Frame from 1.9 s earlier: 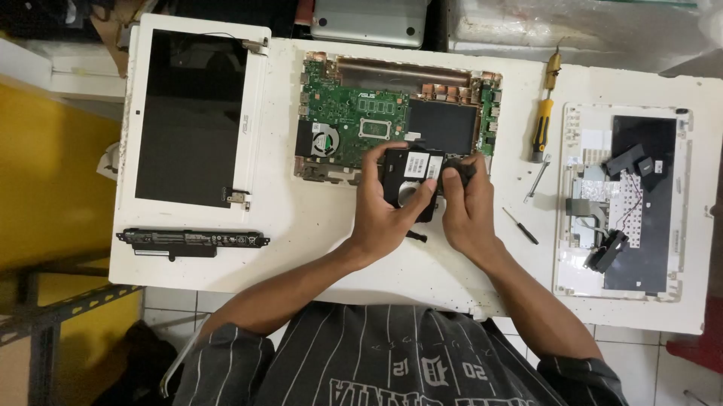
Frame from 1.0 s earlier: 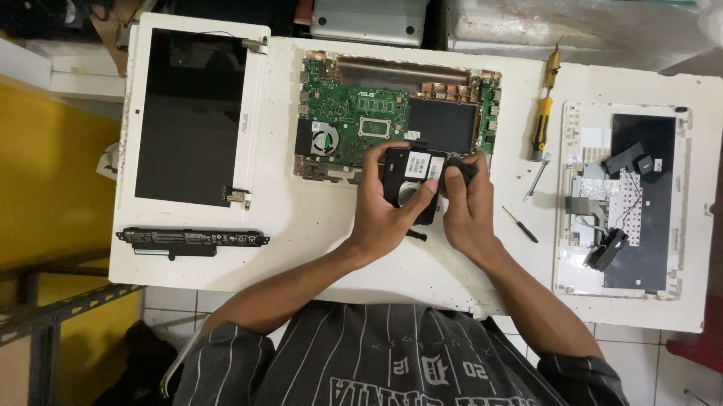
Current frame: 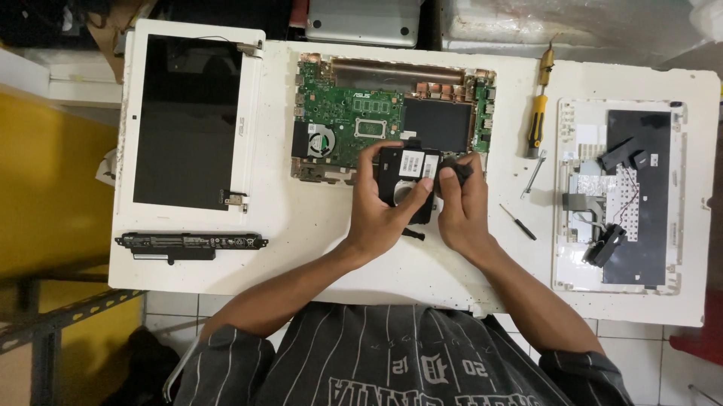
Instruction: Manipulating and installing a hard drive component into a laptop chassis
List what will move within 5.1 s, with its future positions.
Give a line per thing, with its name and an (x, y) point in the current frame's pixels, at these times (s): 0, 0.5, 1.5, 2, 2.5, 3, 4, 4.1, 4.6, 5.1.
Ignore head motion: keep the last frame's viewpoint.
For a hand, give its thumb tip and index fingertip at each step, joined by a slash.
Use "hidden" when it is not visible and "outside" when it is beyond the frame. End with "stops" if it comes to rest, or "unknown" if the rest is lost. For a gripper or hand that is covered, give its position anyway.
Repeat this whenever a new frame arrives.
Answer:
hard drive in black caddy: (407, 184) (407, 185) (408, 184) (407, 180) (408, 183) (406, 179) (394, 171) stops
small dark flat pry tool: (454, 174) (460, 167) (464, 152) (455, 169) (458, 176) (455, 173) (442, 182) stops
left hand: (430, 187)/(401, 148) (430, 190)/(400, 150) (433, 191)/(402, 152) (429, 183)/(396, 141) (431, 186)/(401, 145) (429, 183)/(400, 142) (413, 172)/(381, 134) stops
right hand: (452, 170)/(446, 177) (450, 164)/(459, 153) (481, 150)/(466, 157) (445, 166)/(447, 170) (443, 173)/(465, 147) (445, 166)/(458, 157) (428, 185)/(426, 173) (433, 188)/(429, 175) (431, 197)/(433, 184) (427, 199)/(433, 184)

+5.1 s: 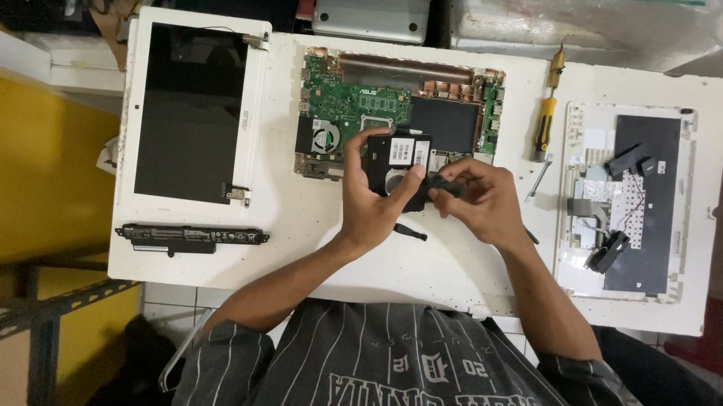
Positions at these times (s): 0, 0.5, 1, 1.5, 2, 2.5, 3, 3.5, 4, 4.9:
hard drive in black caddy: (398, 173) (397, 170) (393, 166) (390, 167) (390, 166) (390, 167) (392, 169) (385, 166) (385, 161) (385, 155)
left hand: (420, 171)/(385, 130) (421, 170)/(386, 128) (417, 164)/(379, 128) (410, 161)/(374, 124) (414, 163)/(376, 128) (416, 163)/(377, 128) (418, 167)/(380, 130) (405, 159)/(365, 124) (401, 155)/(370, 122) (399, 143)/(375, 127)
right hand: (431, 200)/(437, 185) (431, 202)/(438, 187) (430, 198)/(435, 181) (427, 193)/(436, 181) (426, 186)/(432, 180) (426, 183)/(432, 178) (430, 182)/(436, 176) (425, 187)/(432, 180) (440, 182)/(444, 172) (432, 184)/(440, 178)

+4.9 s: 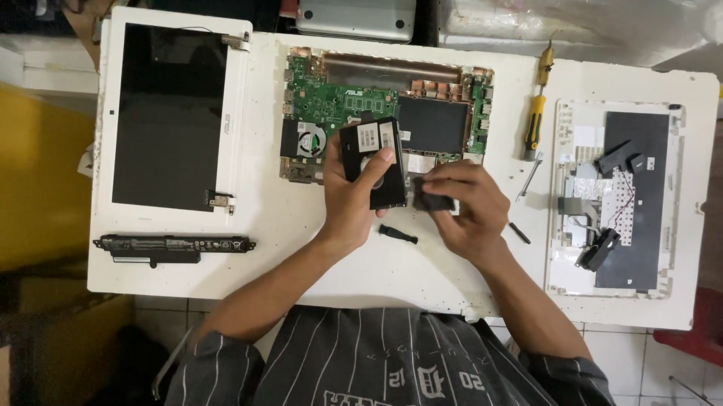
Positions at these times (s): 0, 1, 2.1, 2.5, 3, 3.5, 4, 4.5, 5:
hard drive in black caddy: (374, 164) (406, 199) (411, 206) (407, 205) (408, 209) (406, 206) (403, 206) (406, 209) (404, 202)
small dark flat pry tool: (432, 196) (436, 196) (441, 199) (438, 198) (439, 201) (437, 200) (424, 215) (437, 199) (425, 219)
left hand: (387, 151)/(363, 134) (414, 176)/(425, 171) (418, 183)/(428, 174) (419, 183)/(427, 174) (420, 189)/(432, 173) (417, 185)/(424, 174) (413, 186)/(422, 172) (416, 191)/(422, 175) (414, 185)/(417, 165)
right hand: (423, 193)/(430, 187) (426, 199)/(426, 193) (450, 185)/(432, 192) (441, 184)/(424, 191) (442, 186)/(430, 195) (443, 183)/(429, 197) (425, 202)/(414, 212) (446, 181)/(430, 191) (430, 204)/(416, 216)

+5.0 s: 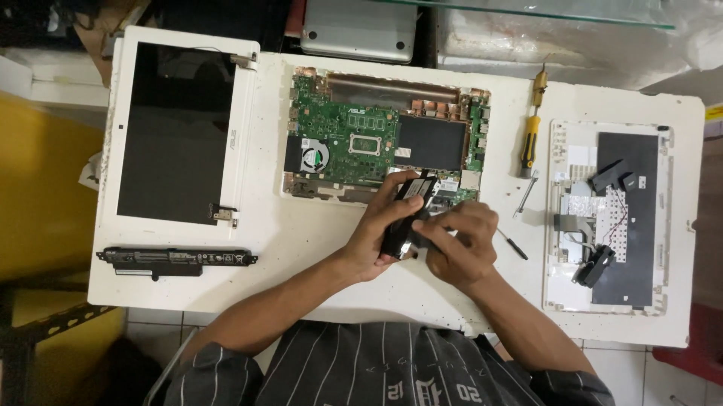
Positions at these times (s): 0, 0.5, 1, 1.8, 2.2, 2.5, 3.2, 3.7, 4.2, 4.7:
hard drive in black caddy: (407, 217) (402, 211) (407, 206) (411, 209) (412, 213) (407, 211) (401, 200) (400, 201) (393, 198) (398, 203)
small dark flat pry tool: (427, 233) (426, 241) (423, 243) (437, 218) (456, 194) (452, 194) (445, 197) (443, 214) (431, 221) (434, 229)
left hand: (417, 200)/(418, 181) (413, 195)/(406, 165) (414, 188)/(413, 169) (426, 191)/(419, 174) (426, 195)/(419, 174) (424, 195)/(415, 172) (426, 201)/(396, 159) stops
right hand: (432, 219)/(418, 230) (421, 238)/(412, 238) (431, 233)/(414, 236) (445, 203)/(430, 211) (468, 180)/(451, 183) (448, 183)/(448, 179) (435, 198)/(435, 197) (431, 212)/(428, 210) (425, 224)/(421, 221) (426, 231)/(420, 223)

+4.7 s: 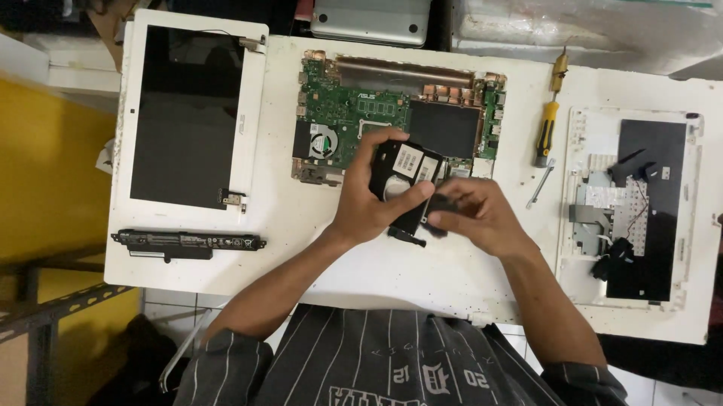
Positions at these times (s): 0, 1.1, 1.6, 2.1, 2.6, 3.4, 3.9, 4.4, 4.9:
hard drive in black caddy: (404, 186) (411, 200) (412, 199) (416, 204) (415, 207) (421, 211) (411, 197) stops
small dark flat pry tool: (442, 214) (429, 226) (445, 202) (433, 237) (462, 203) (467, 206) (475, 209) (465, 193) (459, 196)
left hand: (429, 186)/(404, 141) (424, 184)/(423, 151) (435, 186)/(441, 156) (434, 199)/(442, 162) (437, 203)/(439, 164) (442, 207)/(440, 168) (433, 213)/(420, 155) (436, 209)/(418, 157) (429, 189)/(414, 147)
right hand: (433, 216)/(428, 208) (418, 222)/(425, 245) (440, 194)/(435, 221) (416, 229)/(422, 258) (457, 192)/(453, 225) (463, 197)/(455, 227) (469, 198)/(474, 232) (456, 181)/(457, 220) (445, 184)/(449, 224)

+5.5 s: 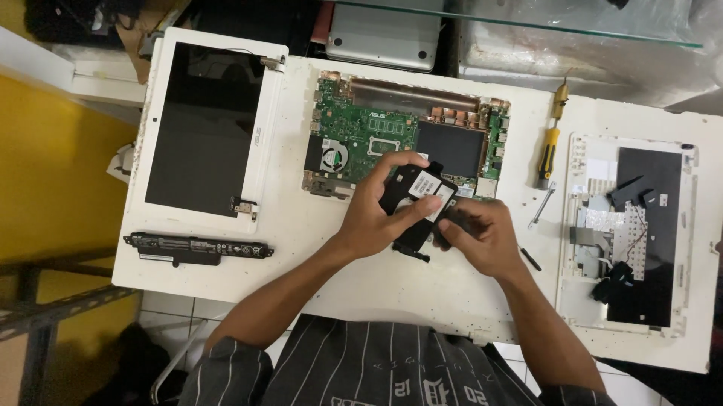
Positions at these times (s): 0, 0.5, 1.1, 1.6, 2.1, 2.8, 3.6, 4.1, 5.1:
hard drive in black caddy: (416, 206) (412, 204) (407, 197) (404, 192) (404, 193) (406, 195) (413, 209) (417, 207) (425, 215)
small dark flat pry tool: (454, 228) (446, 232) (448, 224) (447, 226) (444, 224) (447, 225) (467, 205) (468, 201) (476, 199)
left hand: (439, 204)/(425, 167) (429, 198)/(414, 163) (422, 188)/(403, 157) (420, 180)/(401, 147) (419, 182)/(399, 148) (423, 183)/(403, 150) (429, 197)/(412, 163) (435, 191)/(418, 160) (443, 202)/(425, 167)
right hand: (437, 221)/(441, 240) (426, 232)/(438, 240) (433, 220)/(441, 231) (430, 224)/(440, 236) (424, 224)/(435, 232) (426, 224)/(439, 234) (451, 192)/(447, 213) (453, 191)/(451, 210) (468, 189)/(459, 208)

